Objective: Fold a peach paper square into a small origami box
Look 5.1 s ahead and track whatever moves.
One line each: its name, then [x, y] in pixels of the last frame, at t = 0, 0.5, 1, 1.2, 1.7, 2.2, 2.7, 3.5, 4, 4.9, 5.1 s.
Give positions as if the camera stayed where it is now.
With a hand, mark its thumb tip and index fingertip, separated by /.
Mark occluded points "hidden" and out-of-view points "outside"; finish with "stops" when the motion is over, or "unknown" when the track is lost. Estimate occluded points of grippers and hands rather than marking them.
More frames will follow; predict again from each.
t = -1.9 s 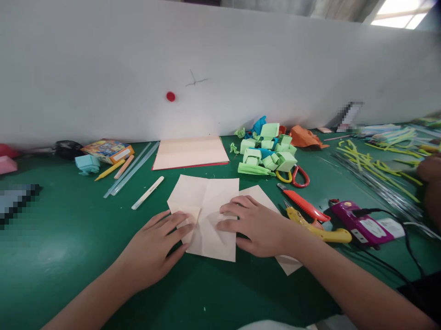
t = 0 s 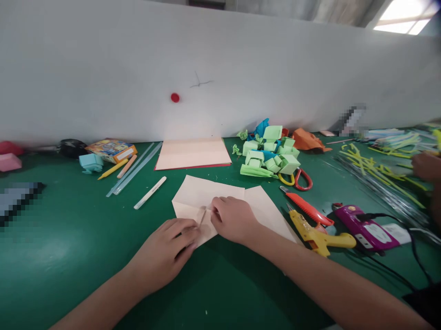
left hand: [192, 240]/[205, 233] [195, 246]/[206, 245] [193, 248]/[204, 246] [191, 250]/[202, 249] [183, 263]/[200, 253] [176, 262]/[203, 252] [174, 262]/[203, 247] [174, 263]/[206, 253] [173, 261]/[207, 249] [173, 259]/[205, 250] [176, 259]/[204, 251]
right hand: [214, 212]/[216, 213] [213, 211]/[214, 211] [210, 212]/[214, 211] [210, 212]/[214, 211] [210, 212]/[214, 211] [210, 212]/[215, 211] [212, 210]/[214, 211] [206, 251]/[200, 245] [215, 248]/[203, 246] [253, 219]/[244, 227] [253, 216]/[247, 226]

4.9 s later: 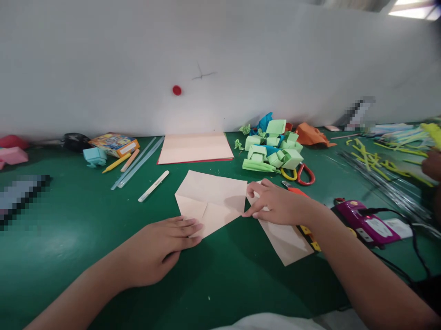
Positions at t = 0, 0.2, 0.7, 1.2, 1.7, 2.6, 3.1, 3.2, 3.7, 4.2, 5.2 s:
peach paper square: [209, 203] [208, 202] [208, 204] [207, 206] [207, 204] [209, 213] [207, 212] [207, 212] [207, 210] stops
left hand: [176, 249]/[207, 241] [179, 249]/[206, 242] [190, 246]/[198, 240] [180, 235]/[186, 236] [169, 224]/[180, 223] [193, 242]/[204, 230] [196, 245]/[206, 243] [197, 248]/[209, 243] [194, 265]/[218, 253] [196, 265]/[216, 252] [195, 264]/[214, 253]
right hand: [254, 212]/[245, 220] [254, 209]/[248, 219] [259, 197]/[244, 185] [253, 206]/[238, 194] [250, 215]/[240, 218] [219, 217]/[217, 220] [211, 211]/[204, 206] [210, 211]/[204, 206] [211, 211]/[206, 198] [211, 209]/[209, 195] unknown

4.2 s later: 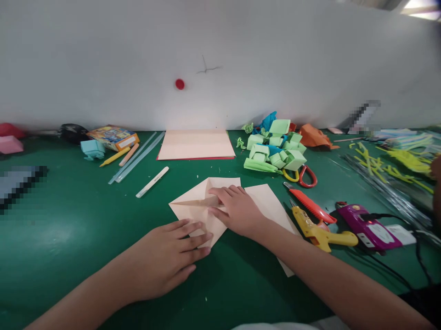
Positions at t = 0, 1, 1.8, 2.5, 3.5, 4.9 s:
peach paper square: [207, 208] [208, 207] [209, 207] [210, 214] [209, 214] [206, 228]
left hand: [194, 265]/[214, 251] [192, 263]/[213, 253] [189, 262]/[215, 251] [187, 248]/[194, 245] [173, 223]/[186, 223] [191, 238]/[200, 216]

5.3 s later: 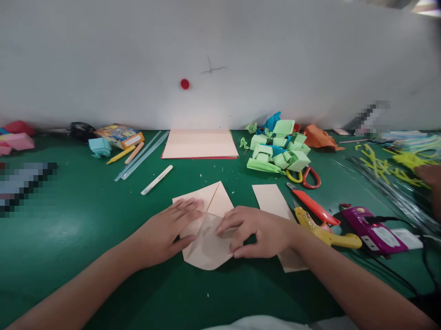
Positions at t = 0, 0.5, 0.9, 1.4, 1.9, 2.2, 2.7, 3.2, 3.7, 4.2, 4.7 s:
peach paper square: [208, 225] [208, 216] stops
left hand: [195, 237]/[206, 211] [195, 235]/[207, 213] [200, 248]/[209, 208] [198, 245]/[206, 239] [192, 251]/[194, 260] [189, 256]/[188, 266] [188, 260]/[188, 268] [187, 259]/[190, 268] [189, 251]/[193, 257] stops
right hand: [233, 258]/[233, 260] [220, 222]/[222, 226] [218, 216]/[220, 220] [218, 216]/[217, 217] [219, 217]/[210, 217] [218, 217]/[211, 217] [220, 216]/[210, 217] [228, 225]/[216, 225] stops

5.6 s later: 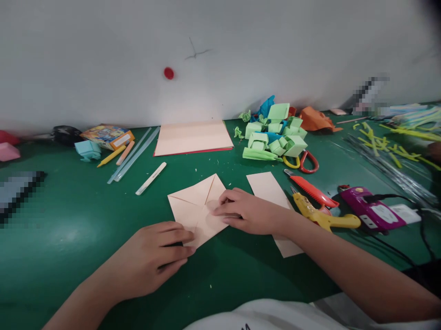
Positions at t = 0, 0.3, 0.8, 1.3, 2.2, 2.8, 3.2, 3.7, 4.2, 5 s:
peach paper square: [203, 208] [203, 208] [203, 208] [203, 207] [204, 207] [211, 205] [201, 194] [200, 183] stops
left hand: [185, 254]/[197, 256] [185, 255]/[197, 256] [186, 255]/[199, 255] [187, 255]/[196, 258] [186, 253]/[195, 258] [183, 223]/[192, 224] [202, 177]/[208, 172] [192, 170]/[210, 163] [202, 175]/[217, 168] [203, 169]/[212, 164]
right hand: [225, 221]/[213, 218] [224, 218]/[212, 216] [231, 204]/[216, 204] [220, 268]/[197, 244] [268, 229]/[239, 216] [236, 223]/[223, 196] [208, 212]/[203, 184] [206, 201]/[205, 176] stops

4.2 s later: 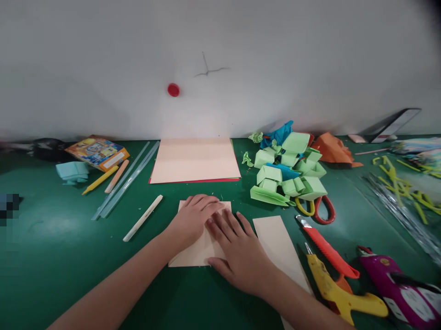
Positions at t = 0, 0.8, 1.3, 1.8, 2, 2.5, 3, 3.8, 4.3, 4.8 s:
left hand: [206, 215]/[223, 207] [208, 210]/[218, 202] [196, 211]/[206, 204] [189, 243]/[201, 236] [187, 253]/[202, 241] [191, 262]/[205, 244] [193, 267]/[201, 261] [182, 244]/[190, 230] [181, 242]/[192, 236] [188, 250]/[199, 241]
right hand: [209, 260]/[207, 220] [209, 261]/[208, 221] [209, 260]/[207, 222] [210, 261]/[210, 224] [212, 265]/[211, 226] [213, 264]/[211, 226] [214, 285]/[202, 248] [237, 236]/[227, 224] [232, 244]/[220, 233] [216, 272]/[207, 243]

